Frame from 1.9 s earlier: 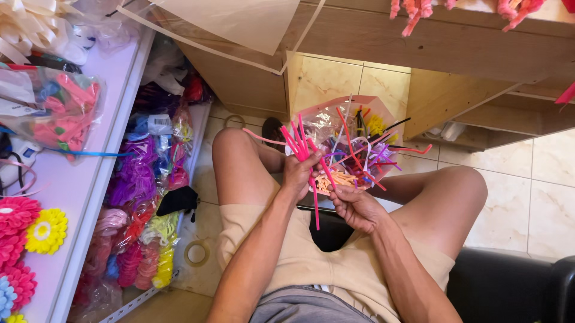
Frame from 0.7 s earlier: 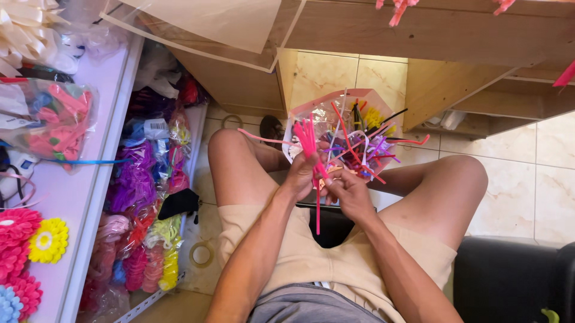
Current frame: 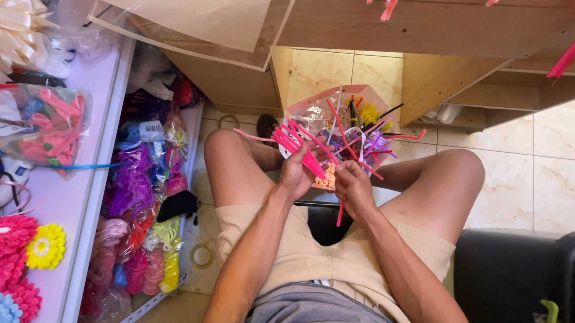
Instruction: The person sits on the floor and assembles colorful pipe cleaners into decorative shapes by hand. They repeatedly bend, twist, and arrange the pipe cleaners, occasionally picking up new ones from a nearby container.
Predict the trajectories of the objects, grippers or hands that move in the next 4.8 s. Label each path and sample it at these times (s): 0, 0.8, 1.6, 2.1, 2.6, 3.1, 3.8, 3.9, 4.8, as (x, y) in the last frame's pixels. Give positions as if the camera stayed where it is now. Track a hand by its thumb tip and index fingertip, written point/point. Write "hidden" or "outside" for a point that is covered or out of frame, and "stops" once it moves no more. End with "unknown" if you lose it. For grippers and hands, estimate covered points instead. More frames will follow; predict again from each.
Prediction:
bunch of pink pipe cleaners: (304, 154) (339, 179) (338, 181) (339, 185) (336, 183) (343, 179) (337, 181) (336, 181) (328, 184)
left hand: (306, 142)/(324, 137) (336, 165)/(338, 157) (336, 172)/(339, 149) (339, 178)/(340, 157) (335, 173)/(337, 155) (334, 169)/(333, 150) (334, 168)/(336, 150) (336, 169)/(335, 153) (334, 165)/(339, 156)
right hand: (337, 167)/(338, 168) (350, 168)/(352, 166) (343, 163)/(346, 157) (341, 167)/(341, 167) (337, 168)/(340, 163) (345, 168)/(346, 164) (336, 170)/(339, 165) (335, 171)/(337, 164) (334, 174)/(333, 167)

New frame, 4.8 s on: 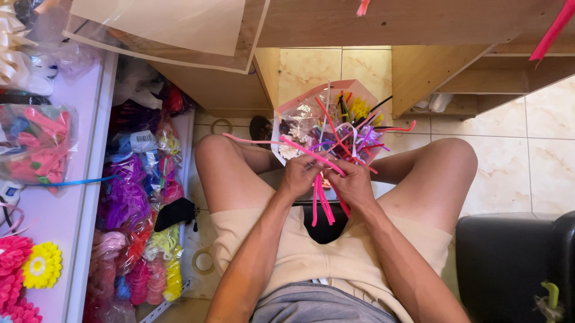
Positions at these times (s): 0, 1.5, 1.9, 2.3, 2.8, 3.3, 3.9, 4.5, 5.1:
bunch of pink pipe cleaners: (320, 183) (315, 177) (308, 179) (312, 182) (325, 188) (326, 183) (327, 180) (321, 182) (329, 177)
left hand: (325, 163)/(329, 153) (314, 159)/(319, 149) (310, 154)/(316, 149) (318, 156)/(325, 162) (338, 177)/(340, 177) (335, 171)/(340, 179) (330, 174)/(335, 180) (327, 175)/(330, 183) (339, 159)/(340, 169)
right hand: (325, 172)/(324, 165) (326, 163)/(323, 167) (335, 171)/(328, 163) (343, 154)/(334, 153) (350, 152)/(342, 155) (354, 150)/(345, 155) (347, 158)/(342, 156) (331, 176)/(330, 173) (338, 164)/(337, 166)

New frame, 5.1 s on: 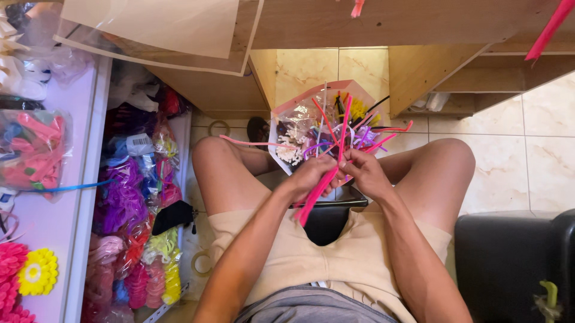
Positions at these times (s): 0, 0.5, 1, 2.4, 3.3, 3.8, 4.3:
bunch of pink pipe cleaners: (327, 179) (338, 160) (321, 178) (320, 179) (322, 174) (324, 165) (327, 166)
left hand: (336, 161)/(338, 171) (339, 172)/(338, 173) (325, 162)/(323, 158) (326, 162)/(325, 162) (323, 158)/(323, 158) (321, 167)/(321, 160) (324, 164)/(321, 158)
right hand: (335, 165)/(334, 168) (343, 166)/(341, 171) (332, 170)/(328, 165) (326, 169)/(324, 172) (328, 167)/(330, 174) (331, 168)/(339, 177) (320, 173)/(322, 178)

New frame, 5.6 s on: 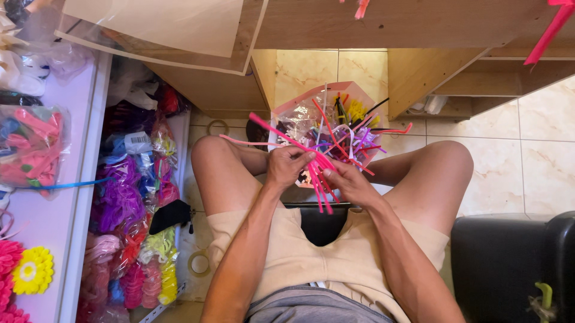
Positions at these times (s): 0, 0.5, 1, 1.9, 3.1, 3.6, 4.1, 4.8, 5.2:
left hand: (315, 153)/(313, 157) (316, 150)/(314, 154) (314, 150)/(311, 152) (318, 148)/(315, 151) (322, 141)/(319, 143) (322, 138)/(319, 140) (317, 139)/(313, 143) (297, 140)/(294, 142) (296, 138)/(297, 136)
right hand: (323, 170)/(321, 176) (321, 180)/(322, 178) (327, 174)/(329, 179) (323, 171)/(325, 178) (317, 177)/(320, 184) (314, 176)/(309, 179) (312, 187)/(313, 191) (323, 175)/(325, 190) (331, 172)/(333, 187)

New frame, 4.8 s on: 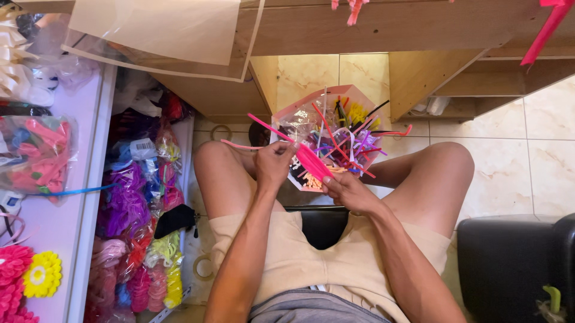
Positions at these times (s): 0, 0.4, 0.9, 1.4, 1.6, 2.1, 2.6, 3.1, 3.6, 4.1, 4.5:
bunch of pink pipe cleaners: (313, 163) (318, 159) (319, 155) (320, 156) (320, 156) (313, 164) (305, 161) (304, 164) (317, 170) (329, 177) (326, 183)
left hand: (297, 144)/(294, 145) (295, 141)/(296, 139) (316, 164)/(316, 170) (320, 165)/(320, 169) (327, 168)/(326, 172) (304, 144)/(303, 141) (285, 142)/(288, 145) (287, 144)/(289, 148) (309, 157)/(309, 161) (334, 180)/(341, 170) (328, 184)/(335, 176)
right hand: (323, 177)/(325, 192) (331, 174)/(333, 189) (328, 171)/(329, 188) (323, 175)/(328, 192) (316, 175)/(320, 193) (319, 180)/(327, 194) (324, 172)/(323, 188) (320, 174)/(320, 193) (330, 175)/(330, 194) (334, 173)/(338, 188) (331, 179)/(338, 195)

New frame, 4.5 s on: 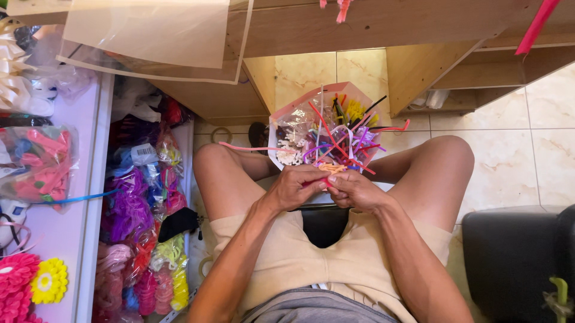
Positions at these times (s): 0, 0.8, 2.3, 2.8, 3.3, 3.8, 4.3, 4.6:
bunch of pink pipe cleaners: (325, 182) (327, 184) (325, 164) (331, 191) (327, 164) (313, 186) (312, 184) (319, 169)
left hand: (326, 183)/(333, 174) (326, 183)/(326, 182) (315, 166)/(320, 167) (323, 193)/(323, 199) (321, 169)/(323, 173) (322, 172)/(325, 173) (320, 171)/(324, 167) (319, 169)/(321, 164)
right hand: (330, 178)/(337, 193) (330, 178)/(335, 192) (326, 174)/(323, 176) (324, 184)/(326, 186) (327, 169)/(325, 168) (321, 171)/(324, 163) (324, 170)/(327, 154) (330, 166)/(331, 156)

